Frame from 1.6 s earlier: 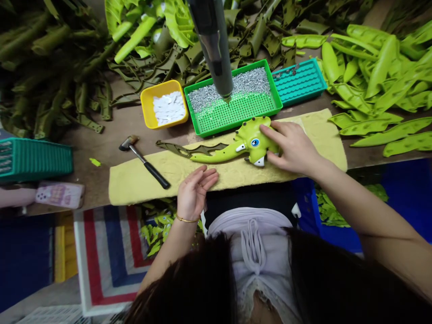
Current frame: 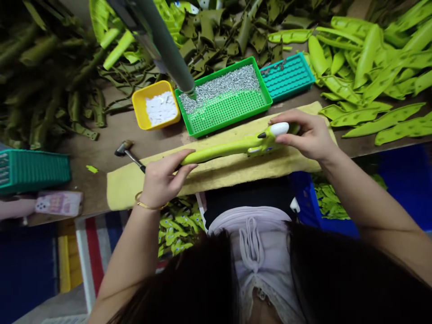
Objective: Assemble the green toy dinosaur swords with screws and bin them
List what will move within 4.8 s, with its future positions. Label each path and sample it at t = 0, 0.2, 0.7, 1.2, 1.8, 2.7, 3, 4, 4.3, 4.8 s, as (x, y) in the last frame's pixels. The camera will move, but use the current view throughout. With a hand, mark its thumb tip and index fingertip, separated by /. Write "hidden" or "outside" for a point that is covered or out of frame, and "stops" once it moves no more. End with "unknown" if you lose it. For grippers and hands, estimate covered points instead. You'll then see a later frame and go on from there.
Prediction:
green dinosaur-head shell with blue eye: (240, 146) (237, 144) (240, 135) (218, 147) (243, 140) (243, 146) (245, 139) (233, 131) (231, 135) (231, 136)
green dinosaur half shell with olive lattice blade: (196, 160) (192, 157) (180, 152) (180, 151) (181, 159) (181, 158) (180, 152) (154, 154) (155, 154) (152, 160)
olive lattice blade with handle: hidden hidden hidden hidden outside (394, 123) (421, 21) (319, 43) (333, 20) (327, 31)
left hand: (195, 169)/(192, 153) (201, 170)/(198, 151) (189, 173)/(193, 159) (247, 139)/(236, 102) (259, 148)/(251, 123) (261, 153)/(251, 136) (260, 150)/(251, 130) (250, 131)/(247, 118) (258, 126)/(255, 112) (258, 127)/(255, 114)
right hand: (275, 141)/(271, 126) (272, 140)/(267, 121) (220, 165)/(212, 139) outside (305, 78)/(302, 74) (268, 142)/(267, 132) (280, 118)/(265, 123) (339, 14)/outside (275, 116)/(283, 106) (265, 119)/(285, 97)

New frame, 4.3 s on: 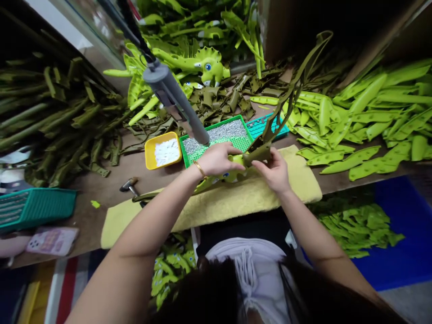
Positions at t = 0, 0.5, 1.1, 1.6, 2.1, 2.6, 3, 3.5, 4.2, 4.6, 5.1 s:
green dinosaur-head shell with blue eye: (223, 175) (222, 176) (226, 187) (221, 168) (215, 176) (215, 180) (215, 182) (213, 182) (233, 189) (215, 191) (205, 190)
green dinosaur half shell with olive lattice blade: (157, 194) (153, 200) (165, 202) (179, 184) (173, 194) (176, 200) (177, 202) (179, 199) (199, 195) (186, 196) (174, 190)
olive lattice blade with handle: (285, 106) (284, 109) (320, 125) (287, 106) (278, 122) (279, 129) (281, 127) (284, 127) (288, 137) (270, 146) (272, 156)
lime green curved cover half: hidden hidden hidden (325, 107) (324, 113) (283, 147) (277, 147) (280, 144) (283, 154) (263, 161) (266, 166)
lime green curved cover half: hidden hidden hidden hidden hidden hidden hidden hidden (383, 166) (366, 160) (381, 140)
left hand: (245, 168)/(243, 156) (245, 169)/(243, 157) (257, 191)/(240, 179) (264, 152)/(257, 152) (260, 156)/(255, 160) (262, 162)/(260, 139) (263, 162)/(264, 141) (262, 165)/(263, 144) (275, 173)/(267, 163) (260, 176)/(253, 169) (259, 182)/(253, 177)
right hand: (256, 162)/(263, 153) (249, 163)/(265, 146) (237, 177)/(240, 177) (314, 116)/(325, 107) (313, 116)/(326, 108) (292, 142)/(291, 133) (282, 146)/(276, 138) (272, 155)/(269, 149) (292, 164)/(282, 160) (373, 164)/(373, 150) (379, 129)/(371, 119)

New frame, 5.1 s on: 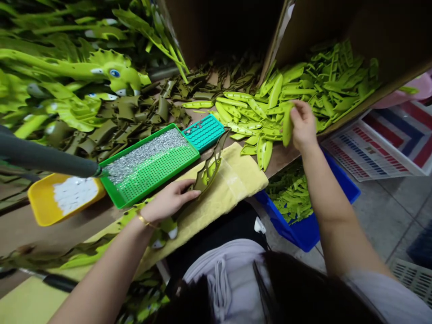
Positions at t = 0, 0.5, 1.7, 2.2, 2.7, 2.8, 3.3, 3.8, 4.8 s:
green dinosaur-head shell with blue eye: (138, 227) (136, 230) (141, 223) (158, 228) (159, 229) (157, 229) (130, 230) (96, 248) (103, 246)
green dinosaur half shell with olive lattice blade: (78, 251) (75, 255) (91, 255) (85, 253) (88, 249) (82, 254) (56, 262) outside outside
olive lattice blade with handle: (213, 160) (215, 162) (212, 148) (217, 151) (214, 149) (213, 149) (209, 168) (182, 189) (180, 183)
lime green curved cover half: (288, 126) (251, 149) (206, 176) (205, 189) (211, 174) (210, 172) (207, 184) (171, 204) (161, 199)
grey electric screwdriver: (44, 158) (44, 158) (44, 158) (44, 158) (44, 158) (44, 158) (44, 158) (13, 144) (112, 126)
left hand: (205, 191)/(203, 186) (206, 194)/(206, 191) (209, 195)/(198, 185) (220, 179)/(206, 175) (203, 183)/(195, 188) (201, 181)/(195, 186) (201, 196)/(196, 195) (172, 215)/(170, 201) (171, 211)/(167, 202)
right hand: (286, 117)/(281, 110) (244, 156)/(242, 142) (203, 181)/(204, 178) (214, 163)/(224, 173) (200, 184)/(210, 192) (192, 192)/(202, 200) (180, 194)/(194, 202) outside/(50, 162) (98, 128)/(112, 118)

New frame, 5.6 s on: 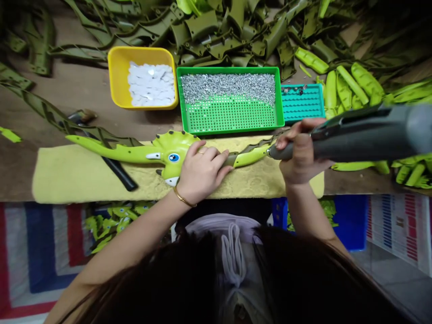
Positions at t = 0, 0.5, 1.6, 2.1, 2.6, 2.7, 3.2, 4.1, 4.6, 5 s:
green dinosaur-head shell with blue eye: (162, 157) (159, 154) (158, 154) (158, 153) (160, 154) (161, 154) (162, 156) (162, 155) (155, 153) (153, 152)
green dinosaur half shell with olive lattice blade: (74, 128) (62, 122) (56, 120) (48, 118) (51, 122) (48, 121) (51, 125) (54, 123) (42, 118) (40, 117)
olive lattice blade with handle: (260, 143) (253, 144) (255, 144) (259, 143) (263, 141) (262, 139) (265, 139) (256, 143) (242, 147) (241, 146)
lime green curved cover half: (252, 157) (251, 155) (252, 155) (254, 154) (241, 159) (238, 161) (237, 160) (249, 153) (241, 156) (241, 155)
grey electric screwdriver: (351, 137) (329, 31) (338, 89) (401, 89) (259, 71) (256, 75) (275, 63) (314, 188) (297, 27) (291, 26)
left hand: (231, 165)/(228, 153) (224, 166)/(227, 157) (223, 165)/(224, 156) (223, 165)/(223, 156) (225, 166)/(223, 155) (225, 166)/(222, 155) (224, 166)/(222, 156) (225, 163)/(223, 155) (218, 163)/(217, 153) (218, 164)/(218, 153)
right hand: (310, 128)/(318, 117) (281, 33)/(288, 28) (295, 82)/(301, 77) (343, 85)/(343, 69) (202, 69)/(212, 67) (197, 75)/(208, 70) (204, 76)/(210, 52) (251, 183)/(262, 155) (248, 16)/(255, 14) (242, 22)/(249, 19)

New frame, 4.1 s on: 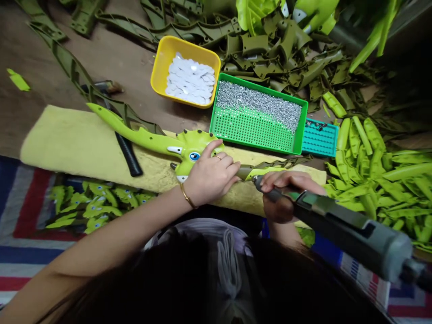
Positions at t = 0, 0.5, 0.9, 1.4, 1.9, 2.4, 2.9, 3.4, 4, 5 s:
green dinosaur-head shell with blue eye: (181, 150) (175, 147) (174, 145) (175, 145) (176, 146) (173, 144) (176, 144) (175, 147) (183, 149) (184, 149)
green dinosaur half shell with olive lattice blade: (95, 94) (83, 85) (82, 83) (90, 90) (87, 88) (77, 84) (81, 89) (70, 91) (91, 95) (94, 94)
olive lattice blade with handle: (273, 165) (260, 164) (259, 163) (242, 170) (240, 170) (234, 168) (229, 172) (219, 173) (232, 171) (228, 172)
lime green curved cover half: (265, 172) (257, 173) (257, 172) (255, 174) (252, 174) (246, 173) (243, 177) hidden hidden hidden
grey electric screwdriver: (337, 227) (341, 80) (337, 76) (351, 152) (330, 149) (304, 60) (275, 141) (277, 78) (279, 36) (265, 125)
left hand: (239, 175)/(238, 166) (232, 173)/(234, 163) (233, 174)/(235, 163) (233, 173)/(235, 163) (235, 173)/(235, 162) (170, 166)/(165, 157) (184, 166)/(172, 161) (183, 169)/(171, 163) (189, 170)/(179, 165) (191, 170)/(181, 165)
right hand: (277, 207)/(298, 185) (312, 66)/(312, 64) (306, 68)/(306, 66) (293, 154)/(300, 128) (273, 146)/(279, 127) (265, 57)/(271, 56) (268, 135)/(264, 93) unknown

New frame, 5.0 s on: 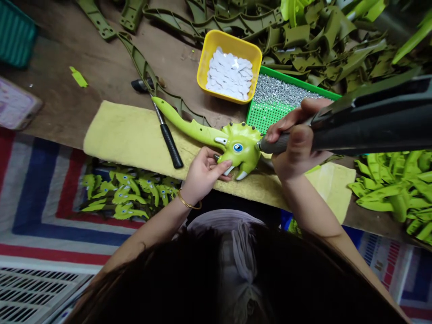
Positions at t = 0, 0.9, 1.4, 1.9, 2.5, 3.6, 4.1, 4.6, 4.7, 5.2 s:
green dinosaur-head shell with blue eye: (226, 142) (227, 143) (227, 143) (228, 147) (232, 153) (241, 157) (251, 159) (253, 160) stops
green dinosaur half shell with olive lattice blade: (160, 90) (158, 89) (157, 95) (158, 97) (160, 103) (177, 109) (189, 112) (191, 114) stops
olive lattice blade with handle: (269, 166) (274, 166) hidden hidden (274, 165) hidden (333, 171) (325, 172) (324, 173) (328, 171)
lime green curved cover half: hidden hidden hidden hidden (316, 169) hidden hidden (325, 180) (318, 182) (325, 181)
grey electric screwdriver: (354, 121) (344, 29) hidden hidden (354, 67) (349, 145) (366, 28) (356, 80) (345, 108) (368, 84)
left hand: (236, 162)/(219, 157) (236, 163)/(221, 158) (237, 175)/(221, 159) (239, 181)/(224, 164) (215, 146)/(206, 140) (231, 151)/(219, 145) (220, 140)/(210, 137) (226, 143)/(214, 140) (226, 144)/(214, 140) (227, 147)/(215, 143)
right hand: (297, 136)/(309, 105) (299, 36)/(306, 26) unknown

